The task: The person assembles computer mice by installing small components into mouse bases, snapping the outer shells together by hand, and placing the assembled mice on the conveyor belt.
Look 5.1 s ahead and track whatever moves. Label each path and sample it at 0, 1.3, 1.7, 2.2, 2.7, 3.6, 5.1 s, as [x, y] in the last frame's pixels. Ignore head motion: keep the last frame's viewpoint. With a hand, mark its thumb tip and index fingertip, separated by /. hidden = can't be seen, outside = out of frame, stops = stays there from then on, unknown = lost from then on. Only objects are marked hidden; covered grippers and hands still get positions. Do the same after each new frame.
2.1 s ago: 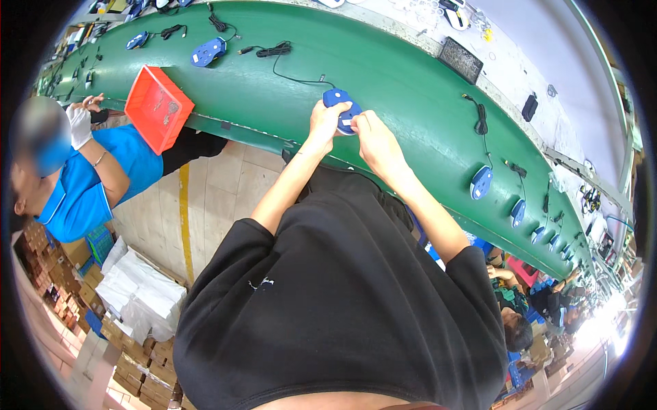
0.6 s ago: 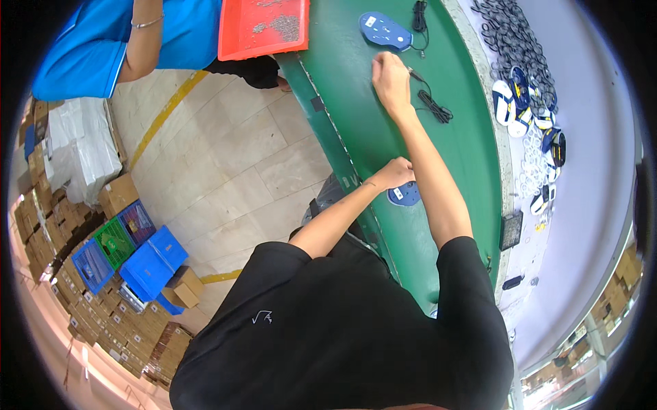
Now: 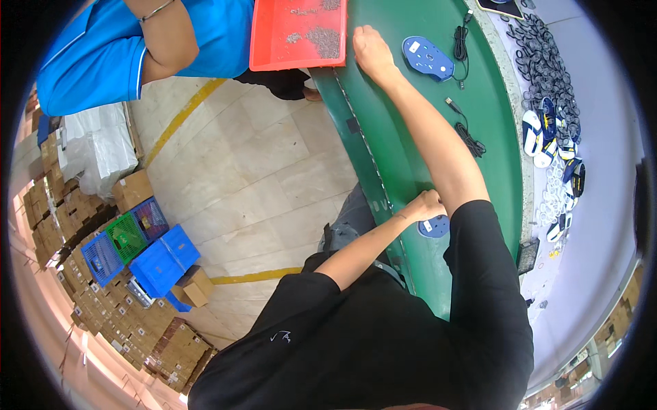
blue wired mouse base: [434, 225] [453, 283] [442, 266] [430, 275] [424, 269] [422, 269] [425, 254]
left hand: [448, 207]/[446, 198] [479, 269]/[478, 270] [473, 259]/[468, 260] [459, 263]/[460, 260] [450, 260]/[457, 244] [446, 255]/[443, 250] [448, 236]/[446, 233]
right hand: [357, 43]/[358, 36] [451, 288]/[472, 286] [464, 290]/[477, 296] [448, 276]/[463, 271] [443, 271]/[452, 264] [445, 269]/[451, 263] [449, 254]/[450, 247]

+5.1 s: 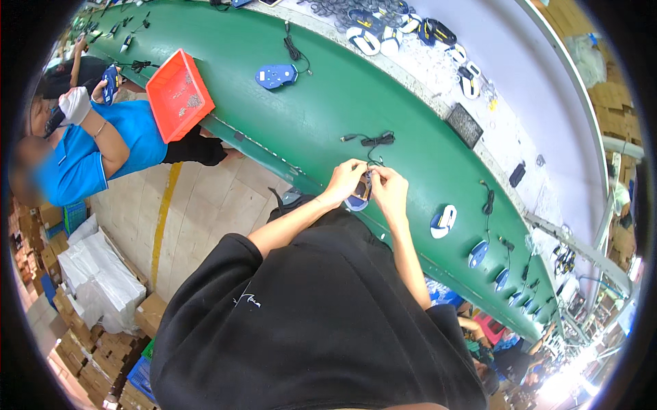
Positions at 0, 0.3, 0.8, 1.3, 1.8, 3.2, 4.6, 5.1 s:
blue wired mouse base: [358, 192] [347, 169] [343, 148] [353, 142] [422, 192] [423, 209] [409, 202] [422, 203]
clear scroll wheel: hidden hidden hidden [408, 72] [406, 164] hidden hidden hidden
left hand: [364, 163]/[366, 164] [355, 153]/[358, 154] [352, 147]/[355, 148] [358, 138]/[370, 141] [384, 146]/[402, 145] [387, 158]/[386, 150] [387, 161]/[389, 144] [394, 156]/[393, 142]
right hand: [374, 173]/[372, 169] [376, 120]/[374, 119] [404, 51]/[406, 49] [415, 74]/[416, 67] [410, 173]/[416, 159] [386, 179]/[390, 169] [394, 183]/[392, 153] [390, 188]/[396, 172]

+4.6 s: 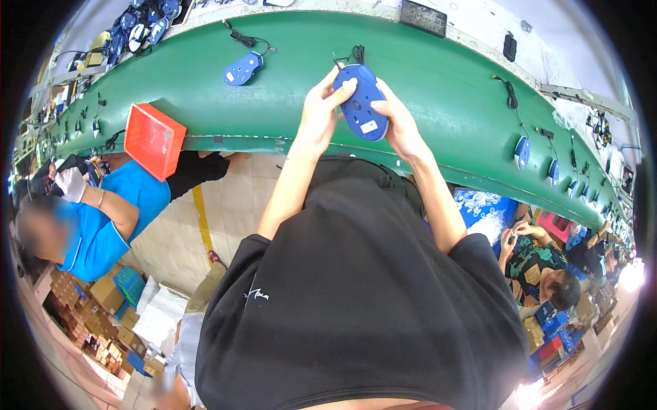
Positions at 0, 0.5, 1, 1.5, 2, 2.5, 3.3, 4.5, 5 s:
blue wired mouse base: [361, 101] [370, 94] [395, 104] [363, 108] [357, 115] [503, 127] [509, 137] stops
blue wired mouse base: [243, 69] [243, 69] [243, 69] [243, 69] [243, 69] [243, 69] [340, 90] [338, 102] [315, 101]
left hand: [354, 83]/[353, 67] [357, 74]/[351, 63] [383, 95]/[387, 75] [384, 101]/[382, 80] [379, 86]/[370, 71] [265, 78]/[266, 87] [342, 79]/[333, 80] [352, 90]/[351, 79] [344, 91]/[343, 83]
right hand: [371, 100]/[359, 74] [372, 108]/[373, 91] [390, 122]/[415, 95] [392, 118]/[392, 108] [387, 104]/[380, 101] [507, 130]/[503, 132] [342, 102]/[358, 76] [367, 119]/[371, 113] [354, 130]/[356, 119]

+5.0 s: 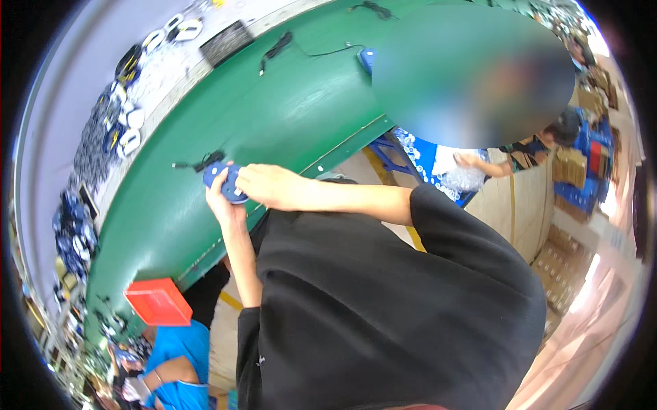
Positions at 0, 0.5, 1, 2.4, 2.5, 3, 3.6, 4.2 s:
blue wired mouse base: [226, 181] [230, 184] [217, 186] [244, 185] [248, 188] [251, 191] [235, 190] [219, 204]
left hand: [225, 171]/[220, 163] [223, 173]/[221, 164] [189, 186]/[205, 161] [223, 164]/[229, 158] [228, 165]/[234, 158] [235, 164]/[241, 156] [225, 164]/[231, 157] [219, 181]/[221, 175]
right hand: [254, 194]/[247, 187] [244, 102]/[241, 102] [213, 62]/[220, 59] [239, 172]/[232, 154] [237, 175]/[230, 160] [244, 171]/[238, 162] [234, 165]/[227, 162] [125, 116]/[123, 113]

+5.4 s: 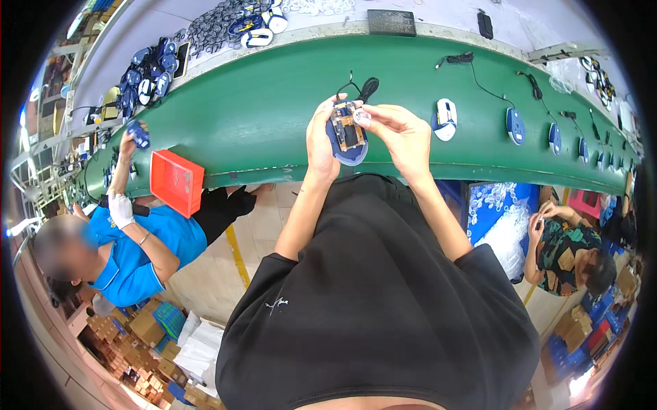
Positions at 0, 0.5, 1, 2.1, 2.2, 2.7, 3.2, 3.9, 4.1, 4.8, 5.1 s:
blue wired mouse base: [347, 134] [353, 152] [348, 151] [319, 129] [320, 129] [316, 124] [301, 136] [315, 129] [343, 120] [471, 108] [480, 117]
white and blue mouse top shell: [445, 119] [445, 119] [445, 119] [406, 115] [367, 113] [348, 113] hidden hidden hidden hidden hidden
clear scroll wheel: [361, 117] [353, 120] [347, 121] hidden hidden hidden hidden hidden hidden hidden hidden
left hand: [326, 105]/[341, 95] [333, 117]/[347, 102] [331, 115]/[343, 104] [300, 107]/[327, 93] [303, 106]/[332, 94] [329, 103]/[328, 89] [321, 110]/[325, 98] [325, 105]/[329, 93] [340, 109]/[341, 99] [252, 407]/[323, 378] [293, 398]/[363, 380]
right hand: [367, 119]/[367, 105] [362, 125]/[363, 113] [357, 129]/[358, 117] [401, 111]/[410, 95] [361, 117]/[366, 91] [339, 131]/[347, 95] [340, 150]/[346, 114] [347, 139]/[348, 117] [364, 127]/[365, 119] [488, 115]/[483, 120] [466, 136]/[466, 136]

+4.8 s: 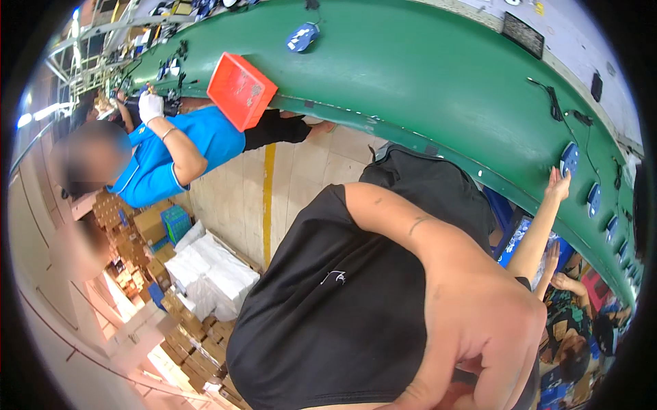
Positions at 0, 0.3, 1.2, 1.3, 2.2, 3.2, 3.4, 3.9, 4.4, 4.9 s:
blue wired mouse base: [569, 161] [581, 176] stops
blue wired mouse: [303, 38] [303, 38] [303, 38] [303, 38] [303, 38] [303, 38] [303, 38] [303, 38] [303, 38] [340, 38]
left hand: outside/[435, 393] outside/[462, 397] outside outside/[518, 394] outside/[441, 398] unknown
right hand: [568, 169]/[560, 170] [542, 175]/[542, 175] [512, 162]/[513, 159] [518, 170]/[518, 166] [521, 164]/[520, 161] [523, 167]/[522, 167] [525, 168]/[524, 169] [530, 171]/[528, 174] [535, 177]/[533, 180] [534, 179]/[533, 181]

